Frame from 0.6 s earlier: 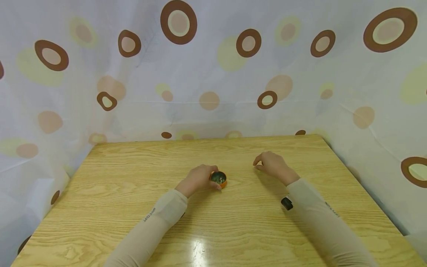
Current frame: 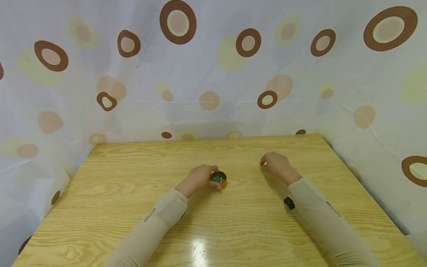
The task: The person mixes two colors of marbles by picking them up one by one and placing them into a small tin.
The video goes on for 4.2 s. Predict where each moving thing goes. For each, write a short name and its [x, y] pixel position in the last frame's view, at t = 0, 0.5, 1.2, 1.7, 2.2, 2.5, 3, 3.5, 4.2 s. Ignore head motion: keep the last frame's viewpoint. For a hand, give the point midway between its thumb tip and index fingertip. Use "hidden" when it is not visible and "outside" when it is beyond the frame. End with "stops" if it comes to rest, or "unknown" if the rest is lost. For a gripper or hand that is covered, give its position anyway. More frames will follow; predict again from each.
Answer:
small glass marble: [261, 167] [261, 167] [258, 166] [249, 166] [241, 166] [235, 167] [229, 170] [221, 176] [220, 177]
right hand: [264, 166] [264, 167] [260, 165] [252, 166] [245, 166] [240, 166] [233, 170] [226, 176] [226, 176]

